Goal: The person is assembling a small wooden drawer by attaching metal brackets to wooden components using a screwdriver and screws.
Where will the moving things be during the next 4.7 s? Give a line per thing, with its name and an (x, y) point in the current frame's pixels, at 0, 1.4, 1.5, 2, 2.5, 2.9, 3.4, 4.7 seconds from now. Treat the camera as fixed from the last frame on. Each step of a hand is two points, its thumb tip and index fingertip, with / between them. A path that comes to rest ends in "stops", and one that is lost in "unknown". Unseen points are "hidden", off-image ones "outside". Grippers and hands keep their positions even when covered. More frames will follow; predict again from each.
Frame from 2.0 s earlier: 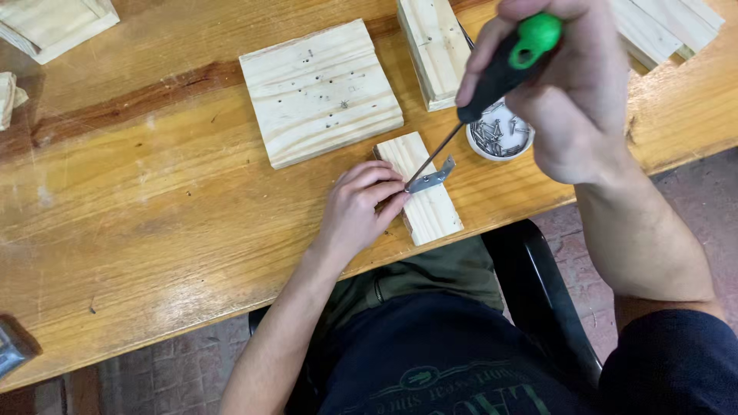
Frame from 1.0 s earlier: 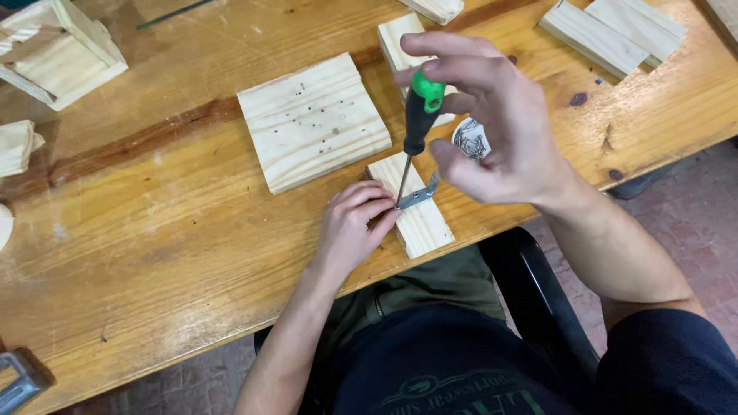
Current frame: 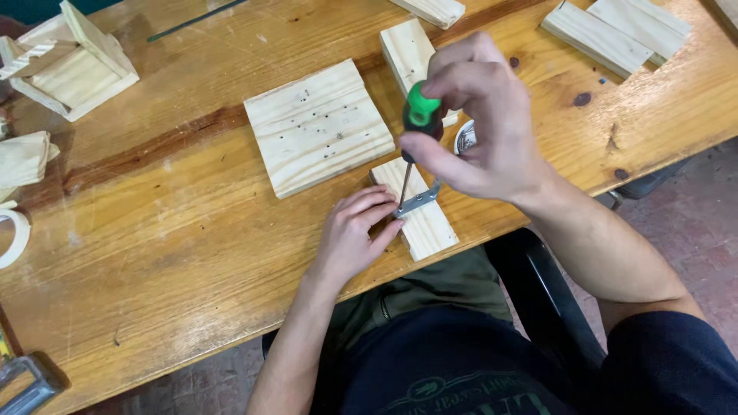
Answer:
left hand: (402, 221)/(400, 207) (400, 220)/(397, 207) (401, 221)/(398, 207) (401, 220)/(397, 206) (401, 221)/(398, 207) (410, 237)/(398, 206) (416, 267)/(398, 201) (417, 259)/(397, 200)
right hand: (409, 125)/(435, 90) (396, 132)/(397, 90) (412, 131)/(394, 93) (412, 131)/(408, 87) (398, 114)/(413, 86) (404, 127)/(414, 95) (404, 143)/(410, 93) (405, 113)/(409, 77)

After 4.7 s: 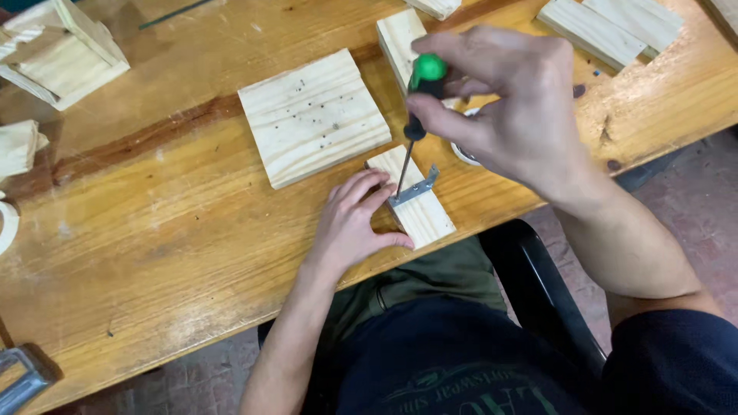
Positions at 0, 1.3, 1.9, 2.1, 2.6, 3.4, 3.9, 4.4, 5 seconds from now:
green and black screwdriver: (420, 113) (416, 107) (443, 136) (427, 147) (400, 110) stops
small wooden board with metal bracket: (412, 197) (413, 198) (407, 196) (404, 189) (401, 185) (380, 173) (375, 200) (385, 194) (405, 169)
left hand: (414, 250)/(395, 190) (411, 221)/(396, 189) (395, 203)/(393, 198) (392, 197)/(391, 194) (393, 195)/(391, 189) (383, 195)/(368, 188) (382, 203)/(378, 190) (345, 178)/(337, 159) (354, 174)/(330, 126)
right hand: (406, 99)/(410, 62) (414, 99)/(417, 50) (451, 151)/(478, 141) (445, 166)/(454, 147) (419, 160)/(412, 136) (404, 157)/(435, 81) (391, 202)/(369, 164) (387, 203)/(374, 176) (417, 182)/(405, 151)

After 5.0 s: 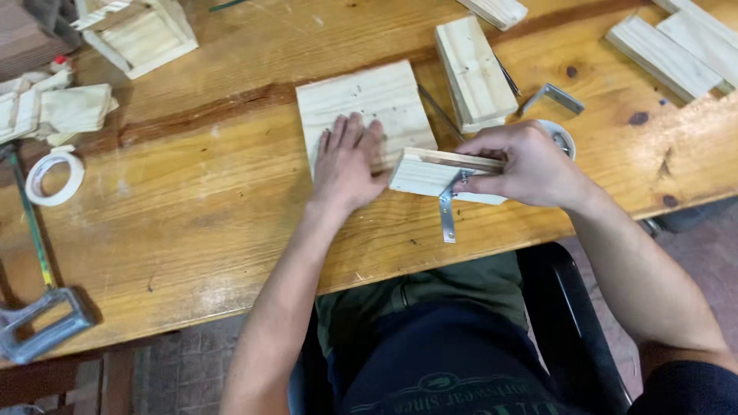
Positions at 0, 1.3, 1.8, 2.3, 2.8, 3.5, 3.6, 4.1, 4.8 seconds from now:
green and black screwdriver: (450, 123) (450, 123) (450, 123) (450, 123) (450, 123) (450, 123) (450, 123) (450, 123) (501, 163)
small wooden board with metal bracket: (447, 176) (383, 141) stops
square wooden board with holes: (367, 124) (405, 204) (408, 203) stops
small metal screw: hidden hidden hidden hidden hidden (444, 160) (407, 174) (393, 186) (403, 186)
left hand: (394, 175)/(377, 125) (402, 214)/(391, 182) (407, 205)/(399, 179) (407, 202)/(401, 180) (415, 202)/(408, 183) (403, 208)/(395, 187) (403, 208)/(397, 186) (401, 207)/(397, 191) (409, 214)/(400, 188)
right hand: (458, 191)/(450, 159) (390, 144)/(384, 124) (395, 142)/(392, 121) (413, 143)/(413, 110) (537, 155)/(534, 136) (450, 164)/(449, 151) (418, 173)/(408, 170) (404, 180)/(399, 188) (484, 182)/(489, 156)

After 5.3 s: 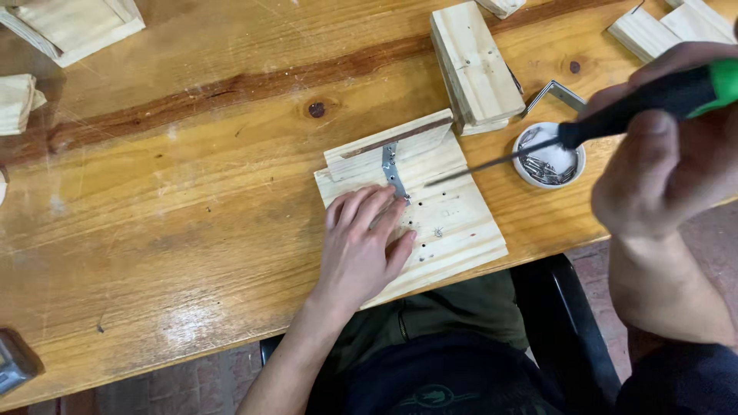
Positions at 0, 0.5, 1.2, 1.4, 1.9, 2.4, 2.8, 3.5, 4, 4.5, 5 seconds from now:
green and black screwdriver: (600, 123) (479, 124) (442, 113) (427, 114) (440, 108) (431, 103) (434, 116) (425, 114) (434, 122) (431, 124) (418, 123)
right hand: (651, 116)/(600, 115) (492, 112)/(517, 29) (422, 137)/(464, 79) (447, 111)/(450, 51) (433, 121)/(455, 74) (418, 108)/(452, 44) (405, 127)/(457, 62) (412, 129)/(445, 57) (404, 133)/(460, 71) (437, 119)/(457, 76) (425, 112)/(424, 50)

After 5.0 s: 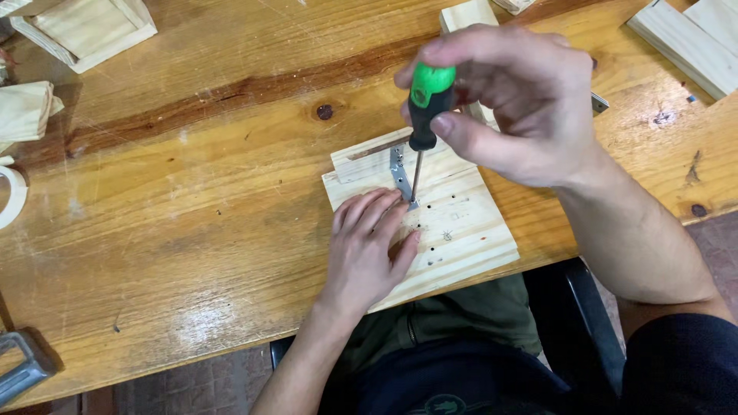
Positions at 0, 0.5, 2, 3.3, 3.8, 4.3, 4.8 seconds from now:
green and black screwdriver: (426, 127) (429, 128) (536, 184) (534, 211) stops
small metal screw: hidden hidden hidden hidden hidden (433, 164) (393, 171)
left hand: (417, 231)/(407, 204) (418, 230)/(408, 204) (470, 288)/(442, 209) (452, 243)/(425, 201) (450, 241)/(424, 199) (442, 226)/(406, 182) (437, 226)/(400, 185)
right hand: (432, 116)/(430, 53) (423, 129)/(426, 64) (524, 206)/(527, 199) (546, 170)/(541, 172) (552, 170)/(536, 163) (426, 175)/(423, 166) (407, 172)/(402, 171)

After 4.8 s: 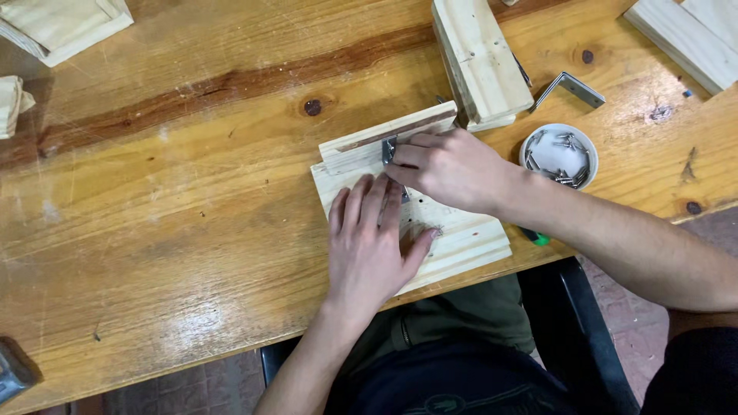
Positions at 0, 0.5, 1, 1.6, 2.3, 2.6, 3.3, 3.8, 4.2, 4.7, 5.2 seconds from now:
green and black screwdriver: (529, 233) (529, 233) (518, 192) (615, 53) (445, 57) (435, 42) (436, 73) (432, 75) (443, 67) (429, 72) (413, 95)
left hand: (434, 227)/(395, 185) (435, 231)/(398, 188) (445, 229)/(399, 169) (441, 230)/(398, 174) stops
right hand: (402, 170)/(398, 170) (402, 173)/(428, 171) (525, 218)/(532, 185) (650, 32)/outside (451, 44)/outside (417, 45)/outside (430, 58)/outside (446, 53)/outside (438, 59)/outside (402, 64)/outside (434, 68)/(432, 11)

